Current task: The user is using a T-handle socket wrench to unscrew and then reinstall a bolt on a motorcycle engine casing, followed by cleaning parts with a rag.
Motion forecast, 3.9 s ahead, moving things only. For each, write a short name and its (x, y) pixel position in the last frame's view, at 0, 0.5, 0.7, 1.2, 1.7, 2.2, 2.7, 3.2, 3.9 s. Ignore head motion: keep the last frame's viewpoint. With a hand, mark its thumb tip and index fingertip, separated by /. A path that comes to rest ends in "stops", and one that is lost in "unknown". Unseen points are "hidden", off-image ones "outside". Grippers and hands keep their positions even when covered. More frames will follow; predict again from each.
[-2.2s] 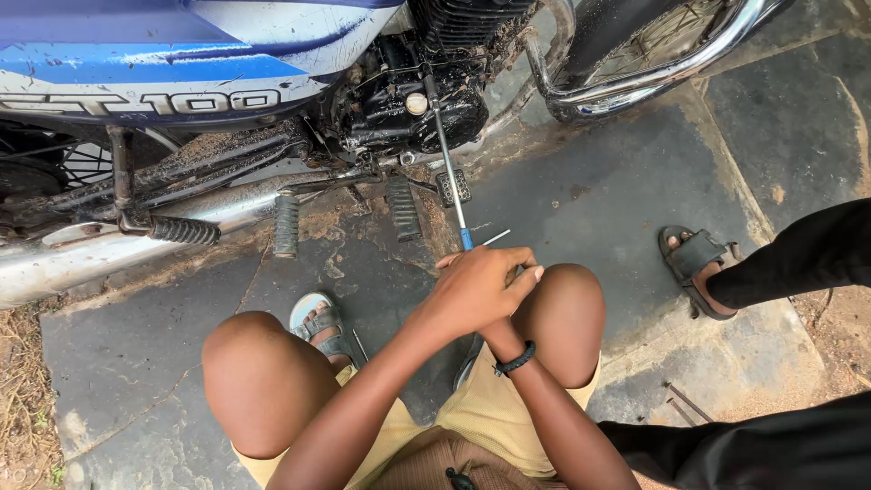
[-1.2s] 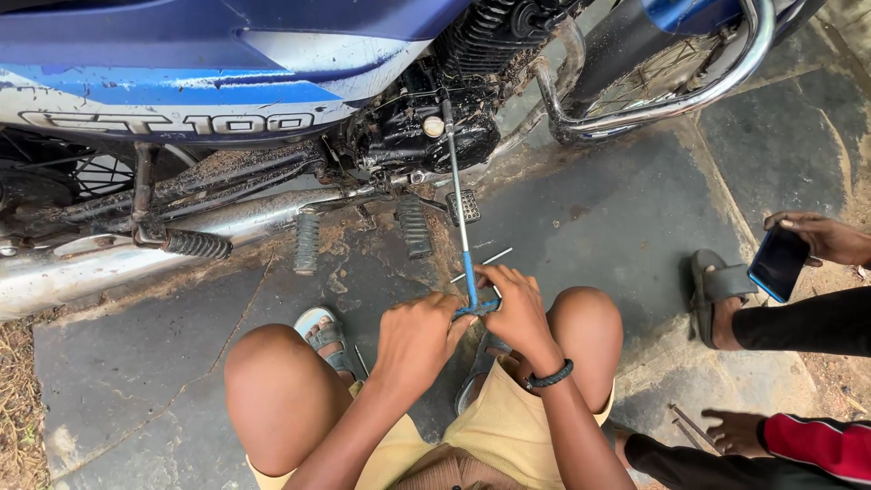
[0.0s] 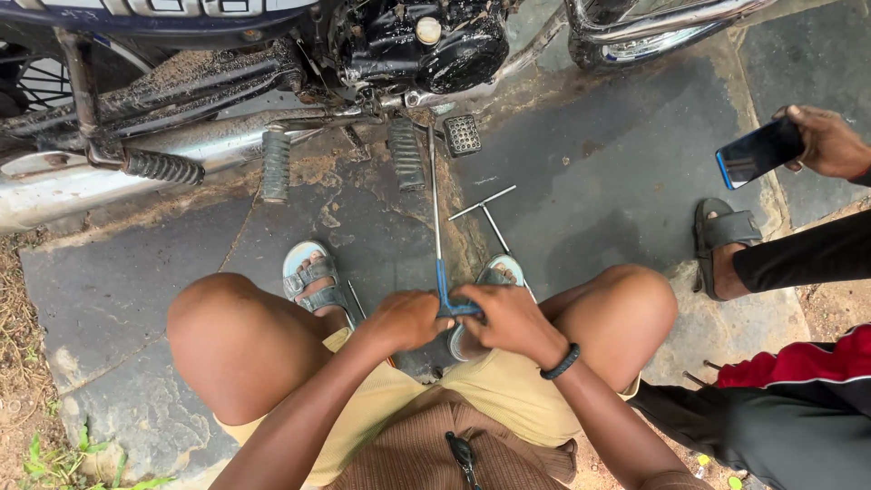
blue-handled T socket wrench: (438, 238) (425, 270) (423, 232) (419, 241) stops
silver T socket wrench: (501, 238) (501, 238) (501, 238) (501, 238) (507, 218) (506, 238) (483, 227) (445, 247) (418, 261)
left hand: (452, 321)/(425, 318) (429, 308)/(425, 287) (426, 279)/(422, 255) (443, 303)/(450, 272) (442, 289)/(459, 251) (459, 297)/(463, 265) (468, 311)/(471, 272) (435, 308)/(443, 271) (423, 301)/(426, 276)
right hand: (466, 317)/(456, 299) (441, 304)/(447, 285) (436, 272)/(434, 256) (455, 243)/(455, 241) (507, 241)/(511, 230) (493, 232)/(501, 227) (465, 231)/(468, 222) (442, 264)/(438, 257) (420, 271)/(414, 270)

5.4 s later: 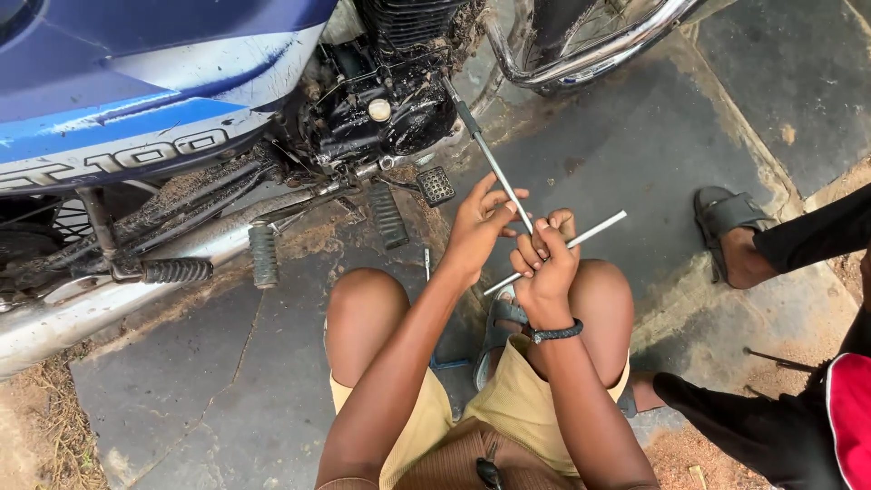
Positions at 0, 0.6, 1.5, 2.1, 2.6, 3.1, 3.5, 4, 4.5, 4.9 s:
silver T socket wrench: (501, 178) (473, 176) (444, 182) (441, 187) (448, 187) (439, 185) stops
left hand: (512, 205)/(505, 170) (496, 211)/(486, 176) (470, 222)/(459, 185) (474, 300)/(454, 288) (477, 298)/(473, 295) (482, 290)/(476, 293) (491, 278)/(487, 283) (493, 278)/(488, 284) (490, 278)/(487, 278) (490, 278)/(488, 275)
right hand: (542, 222)/(552, 228) (537, 226)/(533, 222) (504, 242)/(498, 241) (496, 245)/(491, 242) (507, 236)/(505, 218) (568, 217)/(541, 251) (574, 216)/(551, 250) (573, 216)/(551, 251) (567, 216)/(547, 249) (564, 215)/(546, 250)

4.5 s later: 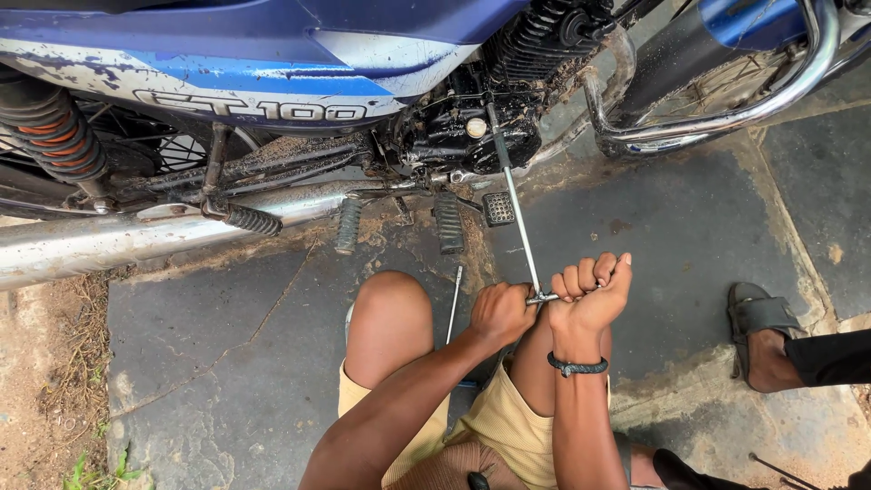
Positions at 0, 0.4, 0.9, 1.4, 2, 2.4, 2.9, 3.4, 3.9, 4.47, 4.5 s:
silver T socket wrench: (514, 197) (513, 196) (513, 199) (501, 217) (501, 207) (514, 198) (508, 193) (503, 192) (512, 194) stops
left hand: (532, 298)/(527, 297) (532, 297)/(529, 295) (532, 297)/(527, 295) (545, 293)/(528, 289) (555, 273)/(554, 300) (568, 300)/(564, 281) (559, 271)/(544, 247) (533, 303)/(537, 239) (501, 286)/(492, 286) (510, 298)/(505, 295) (508, 297)/(507, 294)
right hand: (630, 256)/(604, 282) (628, 255)/(603, 282) (627, 255)/(601, 281) (599, 262)/(576, 296) (477, 282)/(484, 296) (558, 296)/(537, 279) (546, 272)/(528, 268) (560, 272)/(549, 257) (574, 272)/(568, 260) (542, 278)/(534, 262) (534, 280)/(524, 265)

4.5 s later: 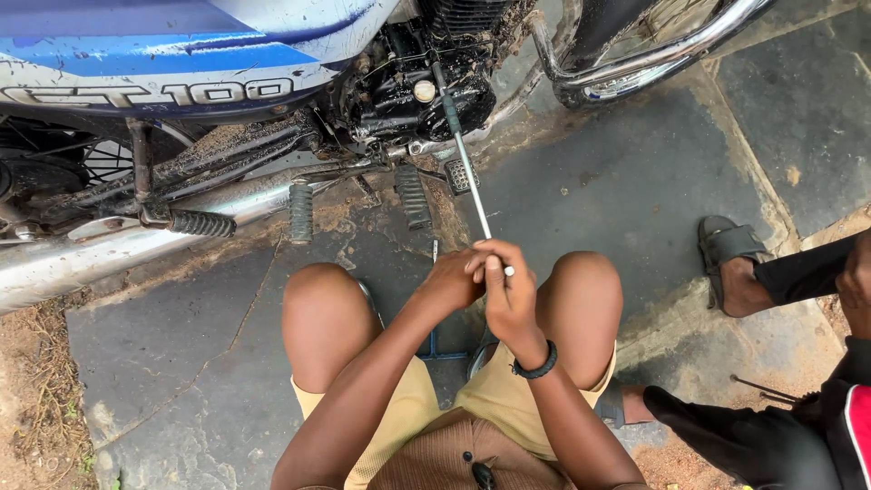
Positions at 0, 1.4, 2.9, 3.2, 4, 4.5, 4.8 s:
left hand: (483, 272)/(482, 269) (483, 195)/(488, 182) (482, 199)/(491, 193) (483, 201)/(492, 193) (480, 206)/(489, 192) (484, 202)/(489, 182) (481, 204)/(483, 181)
right hand: (500, 254)/(489, 240) (505, 294)/(516, 276) (481, 268)/(485, 242) (489, 283)/(503, 250) (498, 265)/(479, 254) (502, 256)/(483, 240) (487, 252)/(468, 240)

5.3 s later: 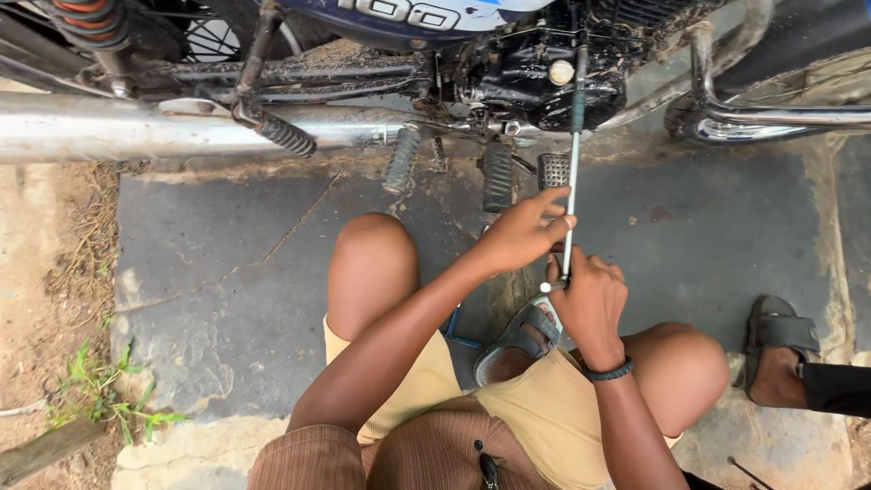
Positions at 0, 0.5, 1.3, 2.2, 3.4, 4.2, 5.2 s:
left hand: (566, 222)/(562, 186) (563, 293)/(572, 278) (509, 285)/(517, 276) (542, 292)/(548, 281) (545, 255)/(548, 245) (536, 270)/(542, 263) (557, 286)/(556, 283)
right hand: (549, 263)/(562, 260) (545, 266)/(544, 246) (595, 291)/(603, 257) (586, 248)/(592, 230) (561, 261)/(556, 243) (566, 288)/(561, 258) (589, 286)/(606, 245)

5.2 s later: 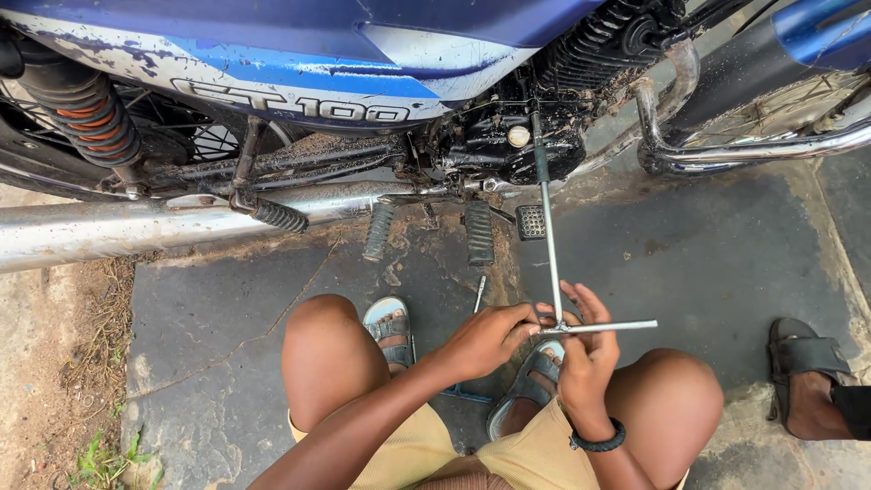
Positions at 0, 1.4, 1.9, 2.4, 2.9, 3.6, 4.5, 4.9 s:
silver T socket wrench: (548, 220) (568, 225) (561, 226) (542, 225) (544, 222) (537, 221) stops
left hand: (537, 331)/(536, 327) (532, 346)/(543, 333) (532, 344)/(537, 332) (506, 238)/(520, 237) (555, 249)/(557, 248) (546, 244)/(552, 240) (543, 236)/(551, 234) (542, 236)/(551, 235)
right hand: (570, 328)/(580, 286) (585, 311)/(632, 281) (582, 328)/(602, 279) (543, 329)/(522, 308) (578, 360)/(604, 351) (565, 338)/(569, 311) (572, 361)/(583, 347) (578, 358)/(600, 310)

